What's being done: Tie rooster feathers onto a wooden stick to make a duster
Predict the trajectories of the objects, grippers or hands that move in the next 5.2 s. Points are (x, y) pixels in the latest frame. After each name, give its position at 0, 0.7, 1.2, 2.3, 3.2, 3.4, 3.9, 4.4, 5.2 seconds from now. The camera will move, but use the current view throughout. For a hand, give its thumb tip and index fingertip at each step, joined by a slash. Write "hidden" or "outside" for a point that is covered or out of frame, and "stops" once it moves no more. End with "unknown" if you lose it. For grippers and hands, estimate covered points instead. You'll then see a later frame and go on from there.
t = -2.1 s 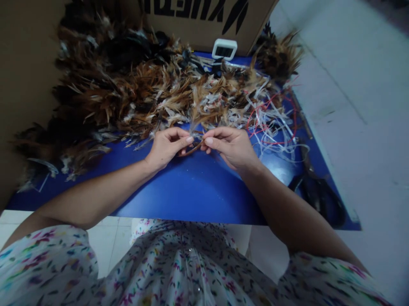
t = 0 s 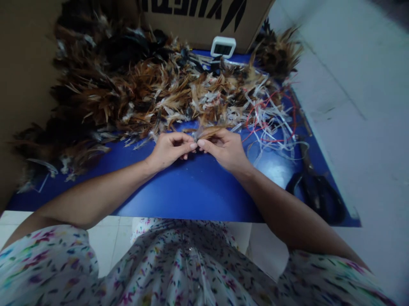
small bunch of brown rooster feathers: (203, 136) (205, 138) (206, 139) (205, 139) (201, 139) (200, 139) (193, 132) (187, 126) (193, 130)
left hand: (202, 146)/(194, 148) (202, 149)/(198, 151) (204, 151)/(199, 158) (204, 150)/(200, 155) (203, 148)/(200, 153) (202, 149)/(198, 153) (198, 141)/(194, 143) (193, 133)/(188, 137) (198, 142)/(194, 145)
right hand: (195, 143)/(200, 142) (196, 143)/(197, 144) (196, 148)/(198, 148) (195, 146)/(199, 147) (197, 142)/(198, 146) (197, 143)/(198, 146) (207, 133)/(207, 137) (206, 148)/(206, 151) (207, 144)/(210, 148)

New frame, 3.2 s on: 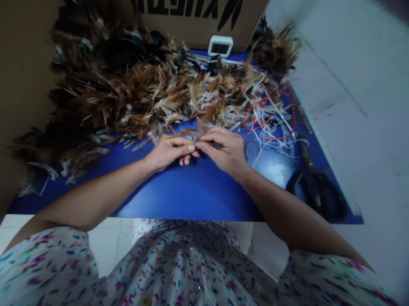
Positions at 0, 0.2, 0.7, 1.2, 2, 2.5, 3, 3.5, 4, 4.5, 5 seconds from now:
small bunch of brown rooster feathers: (199, 139) (198, 139) (191, 132) (185, 126) (191, 130) (193, 131) (193, 132) (194, 133) (195, 135) (198, 139) (191, 127)
left hand: (202, 148)/(199, 153) (201, 149)/(197, 153) (197, 141)/(193, 143) (191, 134)/(186, 137) (197, 142)/(193, 145) (199, 144)/(193, 150) (199, 145)/(194, 151) (200, 147)/(196, 151) (202, 148)/(196, 152) (203, 151)/(197, 154) (196, 140)/(192, 143)
right hand: (195, 142)/(197, 146) (195, 143)/(196, 146) (205, 133)/(205, 137) (205, 148)/(206, 151) (205, 144)/(208, 148) (195, 148)/(195, 147) (202, 139)/(203, 140) (202, 138)/(203, 140) (201, 140)/(202, 144) (199, 143)/(200, 147) (208, 135)/(209, 136)

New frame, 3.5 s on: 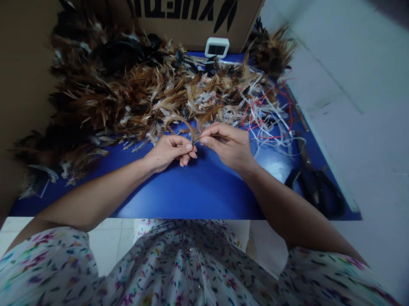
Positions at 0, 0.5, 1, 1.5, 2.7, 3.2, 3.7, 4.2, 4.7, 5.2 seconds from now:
small bunch of brown rooster feathers: (192, 133) (193, 135) (196, 139) (189, 127) (186, 128) (192, 133) (183, 122) (184, 124) (192, 134) (193, 136)
thin brown feather: hidden hidden hidden (207, 131) (212, 123) (212, 130) (210, 129) (213, 126) (214, 129) (210, 134)
left hand: (198, 146)/(194, 151) (199, 147)/(194, 152) (200, 150)/(195, 154) (193, 140)/(190, 143) (192, 138)/(189, 142) (195, 142)/(192, 147) (190, 135)/(187, 139) (190, 136)/(187, 140) (195, 148)/(192, 153) (195, 152)/(192, 157)
right hand: (200, 138)/(201, 140) (199, 140)/(200, 144) (197, 143)/(198, 146) (206, 135)/(207, 136) (206, 132)/(210, 129) (200, 138)/(204, 137) (205, 135)/(203, 132) (213, 126)/(214, 130) (204, 132)/(209, 131) (201, 142)/(205, 138)

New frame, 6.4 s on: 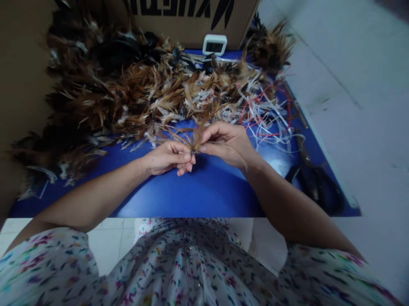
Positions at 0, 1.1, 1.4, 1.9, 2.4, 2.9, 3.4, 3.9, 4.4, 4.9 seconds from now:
small bunch of brown rooster feathers: (194, 139) (180, 124) (175, 112) (179, 117) (196, 131) (185, 119) (194, 138) (187, 123) (190, 132) (191, 134)
long brown feather: hidden hidden hidden hidden hidden (210, 122) (214, 137) (211, 124) (207, 129) (206, 128)
left hand: (195, 158)/(193, 163) (186, 134)/(184, 137) (181, 127)/(179, 129) (186, 131)/(183, 134) (196, 143)/(193, 146) (187, 134)/(184, 137) (195, 145)/(191, 151) (192, 138)/(188, 142) (194, 142)/(190, 146) (196, 144)/(191, 148)
right hand: (198, 151)/(202, 144) (211, 127)/(209, 127) (204, 134)/(198, 134) (209, 129)/(205, 131) (204, 135)/(199, 138) (209, 131)/(206, 131) (208, 145)/(203, 149) (203, 127)/(202, 126) (195, 137)/(195, 140) (196, 137)/(196, 140)

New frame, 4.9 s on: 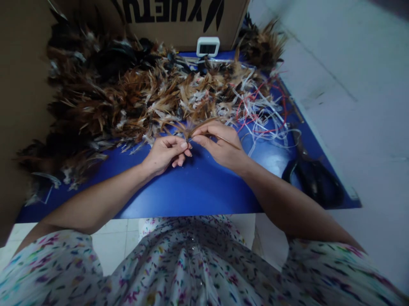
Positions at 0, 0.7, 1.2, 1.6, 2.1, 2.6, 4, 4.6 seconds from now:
small bunch of brown rooster feathers: (187, 134) (190, 136) (186, 130) (179, 128) (155, 104) (154, 103) (168, 116) (169, 117)
left hand: (193, 144)/(189, 148) (194, 146)/(189, 151) (187, 140)/(185, 144) (179, 136)/(178, 139) (163, 122)/(162, 126) (162, 121)/(162, 125) (177, 131)/(172, 135) (177, 131)/(174, 135)
right hand: (192, 137)/(192, 140) (191, 139)/(191, 143) (192, 138)/(193, 132) (196, 134)/(196, 134) (194, 134)/(190, 130) (191, 127)/(190, 130) (196, 123)/(195, 126) (192, 126)/(194, 127)

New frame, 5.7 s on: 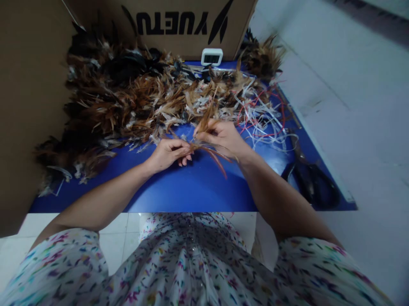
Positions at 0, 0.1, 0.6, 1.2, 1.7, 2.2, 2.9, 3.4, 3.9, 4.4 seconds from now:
small bunch of brown rooster feathers: (197, 145) (197, 145) (199, 143) (200, 143) (200, 140) (192, 134) (158, 102) (160, 105) stops
dark feather with gray down: hidden hidden hidden hidden hidden hidden (180, 144) (196, 133) (198, 130) (202, 126)
left hand: (197, 151)/(191, 155) (197, 152)/(191, 156) (197, 152)/(191, 157) (198, 151)/(191, 156) (197, 153)/(190, 157) (191, 144)/(187, 148) (168, 116)/(168, 123) stops
right hand: (194, 135)/(196, 138) (194, 137)/(195, 140) (195, 140)/(196, 144) (196, 142)/(198, 148) (197, 144)/(197, 150) (198, 131)/(195, 129) (181, 150)/(180, 141) (195, 130)/(197, 132) (198, 135)/(200, 124) (202, 129)/(196, 123)

